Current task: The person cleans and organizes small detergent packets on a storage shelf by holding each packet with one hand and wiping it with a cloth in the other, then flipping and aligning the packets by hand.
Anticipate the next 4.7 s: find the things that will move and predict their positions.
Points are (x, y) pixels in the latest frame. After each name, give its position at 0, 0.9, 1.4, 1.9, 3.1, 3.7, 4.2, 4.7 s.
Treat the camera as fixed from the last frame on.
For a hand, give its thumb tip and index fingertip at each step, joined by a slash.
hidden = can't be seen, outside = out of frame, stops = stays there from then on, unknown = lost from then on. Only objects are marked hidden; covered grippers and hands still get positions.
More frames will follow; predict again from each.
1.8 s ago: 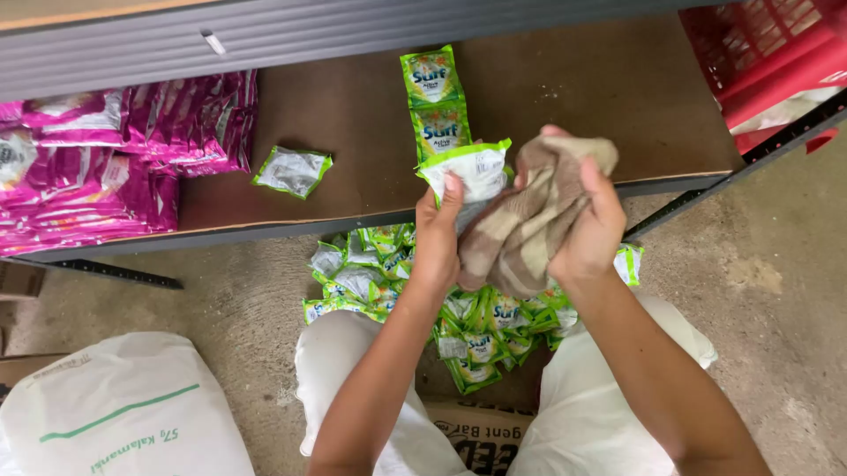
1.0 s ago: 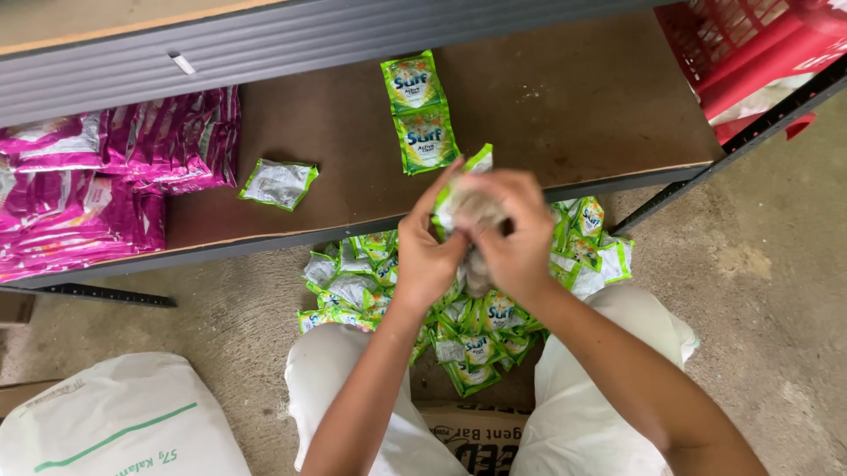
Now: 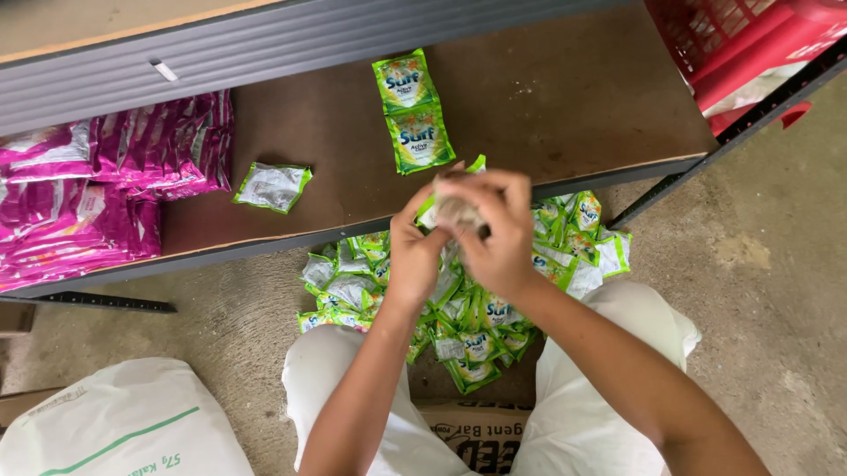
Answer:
green and white detergent packet strip: (439, 198) (393, 203) (417, 174) (428, 183) (442, 190) (434, 208) (443, 222) (436, 207)
beige and brown checked cloth: (457, 216) (436, 238) (441, 224) (445, 243) (481, 252) (468, 191) (488, 188) (463, 243)
left hand: (459, 228)/(457, 175) (371, 182)/(391, 160) (384, 191)/(413, 148) (432, 206)/(423, 149) (445, 208)/(453, 187) (424, 205)/(457, 183) (433, 225)/(460, 195) (419, 216)/(453, 190)
right hand: (443, 213)/(449, 186) (443, 247)/(435, 213) (423, 262)/(429, 197) (439, 225)/(462, 170) (500, 169)/(484, 184) (469, 202)/(469, 165) (481, 219)/(481, 168) (460, 277)/(447, 223)

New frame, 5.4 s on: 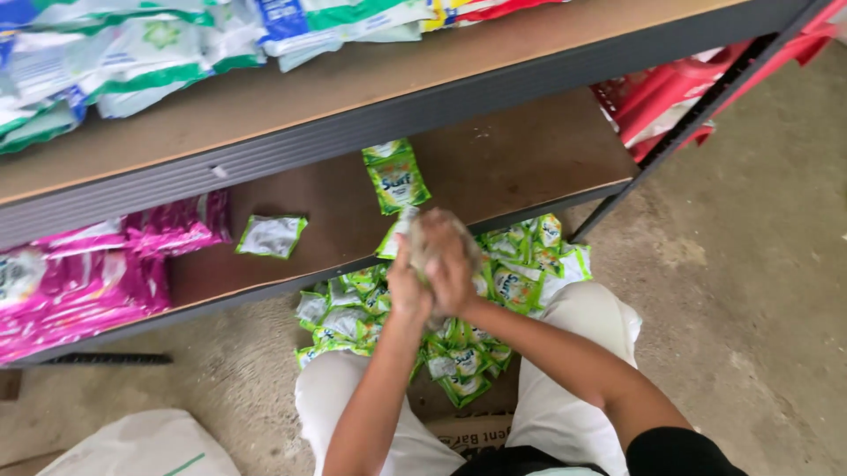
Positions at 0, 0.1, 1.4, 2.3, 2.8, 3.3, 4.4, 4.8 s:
green and white detergent packet strip: (398, 235) (408, 242) (396, 241) (396, 253) (384, 254) (402, 239) (410, 244) (408, 244)
beige and brown checked cloth: (431, 249) (434, 239) (415, 242) (457, 239) (451, 284) (412, 296) (441, 241) (441, 239)
left hand: (398, 238)/(428, 223) (401, 238)/(429, 222) (380, 238)/(414, 218) (363, 231)/(409, 210) (354, 232)/(398, 213) (350, 239)/(399, 209) (368, 244)/(416, 221) (368, 245)/(412, 222)
right hand: (434, 258)/(420, 222) (444, 240)/(435, 210) (427, 270)/(417, 224) (473, 187)/(463, 187) (421, 264)/(423, 257) (393, 300)/(384, 270) (439, 230)/(432, 206) (434, 232)/(429, 212)

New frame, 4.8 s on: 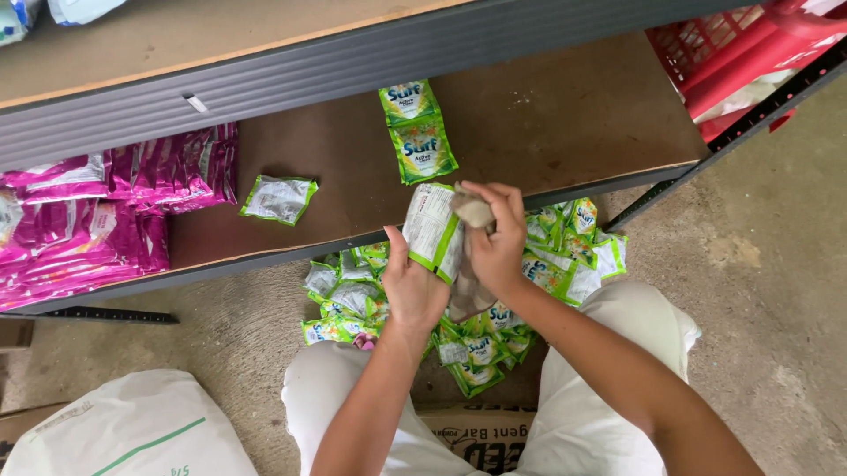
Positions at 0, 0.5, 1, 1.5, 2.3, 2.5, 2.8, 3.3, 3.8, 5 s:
beige and brown checked cloth: (471, 227) (466, 228) (461, 232) (443, 264) (462, 229) (434, 285) (457, 246) (443, 260) (431, 283) (461, 234)
left hand: (386, 229)/(439, 206) (374, 225)/(433, 197) (372, 224)/(433, 192) (373, 221)/(428, 190) (380, 219)/(432, 193) (378, 220)/(432, 199) (384, 219)/(436, 194) (395, 220)/(432, 197) (402, 224)/(438, 201) (396, 225)/(443, 204)
right hand: (464, 219)/(460, 195) (461, 221)/(457, 192) (460, 222)/(458, 196) (449, 249)/(445, 229) (456, 219)/(458, 197) (438, 273)/(428, 255) (455, 236)/(460, 219) (447, 255)/(447, 235) (428, 279)/(425, 261) (460, 220)/(466, 204)

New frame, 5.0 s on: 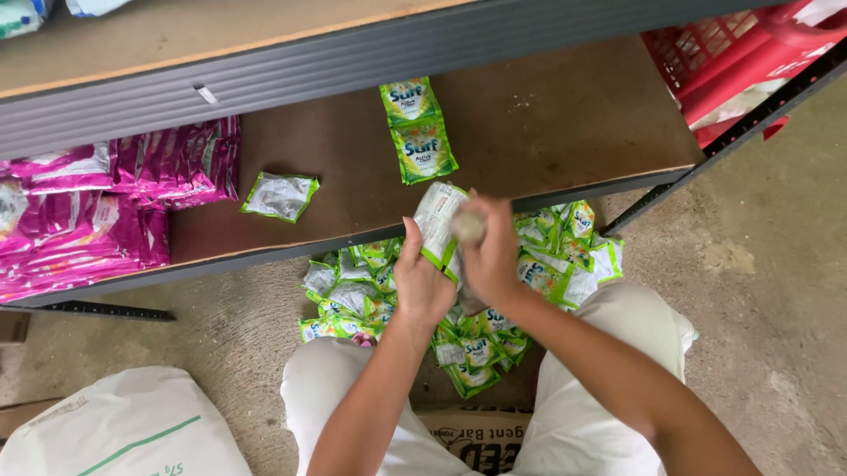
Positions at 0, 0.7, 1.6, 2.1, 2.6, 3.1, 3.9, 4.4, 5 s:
green and white detergent packet strip: (439, 226) (452, 230) (450, 230) (455, 233) (449, 224) (455, 223) (451, 228) (447, 235) (459, 221)
beige and brown checked cloth: (468, 230) (491, 231) (487, 229) (494, 229) (473, 227) (446, 268) (509, 246) (508, 258) (507, 250)
left hand: (404, 219)/(451, 200) (438, 246)/(494, 236) (420, 234)/(470, 210) (413, 231)/(465, 210) (413, 225)/(465, 210) (402, 221)/(465, 203) (401, 208)/(458, 195) (443, 246)/(452, 214) (412, 229)/(464, 194)
right hand: (467, 217)/(475, 201) (479, 196)/(491, 193) (476, 198)/(485, 197) (487, 177)/(492, 185) (454, 218)/(468, 216) (422, 276)/(438, 256) (484, 179)/(475, 178) (486, 226)/(486, 212) (442, 263)/(454, 257)

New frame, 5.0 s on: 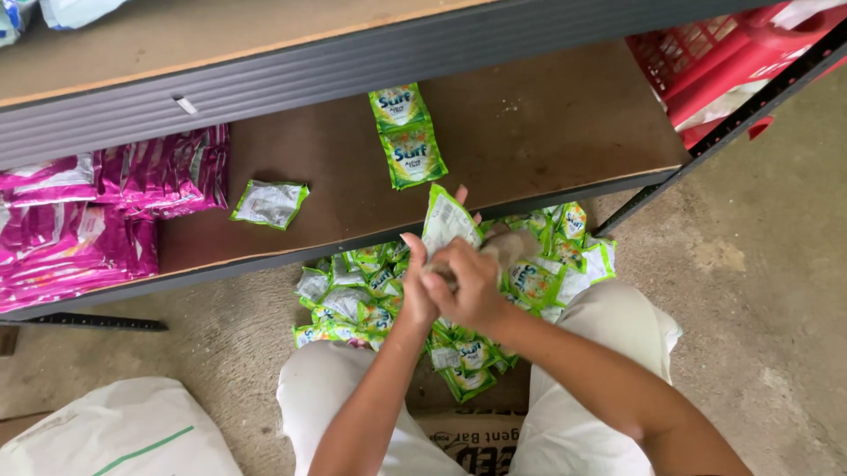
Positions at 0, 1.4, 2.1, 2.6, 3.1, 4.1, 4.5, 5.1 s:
green and white detergent packet strip: (449, 226) (433, 226) (421, 240) (424, 237) (442, 227) (446, 232) (445, 228) (450, 241)
beige and brown checked cloth: (496, 254) (503, 257) (462, 274) (469, 249) (480, 263) (465, 254) (445, 279) (484, 262)
left hand: (402, 235)/(453, 198) (368, 220)/(437, 184) (349, 224)/(420, 183) (355, 225)/(420, 187) (402, 223)/(436, 185) (408, 226)/(459, 190) (391, 220)/(448, 190) (411, 223)/(464, 207)
right hand: (432, 268)/(445, 262) (418, 256)/(434, 253) (468, 206)/(471, 218) (452, 231)/(463, 237) (430, 272)/(438, 271) (445, 232)/(455, 234) (421, 265)/(436, 267) (457, 191)/(470, 196)

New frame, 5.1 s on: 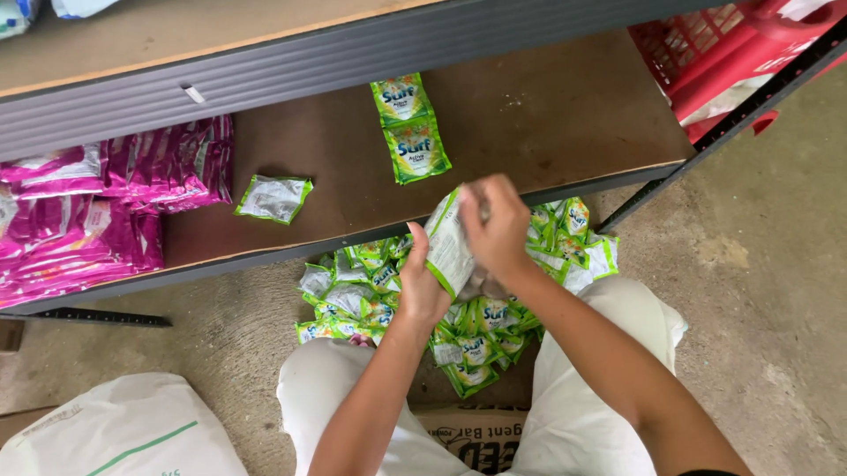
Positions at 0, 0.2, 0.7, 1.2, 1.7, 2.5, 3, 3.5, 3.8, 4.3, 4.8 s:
green and white detergent packet strip: (449, 243) (449, 228) (443, 231) (418, 224) (387, 232) (451, 238) (443, 231) (440, 226) (446, 243) (440, 241) (427, 233)
beige and brown checked cloth: (482, 264) (457, 265) (492, 257) (439, 289) (446, 277) (478, 277) (483, 261) (489, 231) (486, 264) (485, 277) (455, 267)
left hand: (410, 226)/(462, 211) (401, 223)/(459, 197) (386, 223)/(448, 201) (383, 226)/(428, 195) (308, 215)/(382, 173) (407, 234)/(466, 229) (423, 245)/(473, 233) (407, 248)/(458, 233) (420, 249)/(465, 230) (412, 248)/(459, 226) (382, 241)/(437, 206)
right hand: (455, 194)/(468, 199) (432, 249)/(445, 245) (422, 264)/(434, 258) (410, 247)/(426, 241) (426, 248)/(432, 218) (467, 205)/(469, 212) (471, 216)/(482, 215) (445, 239)/(464, 249) (471, 180)/(487, 198) (470, 194)/(479, 212) (435, 242)/(446, 251)

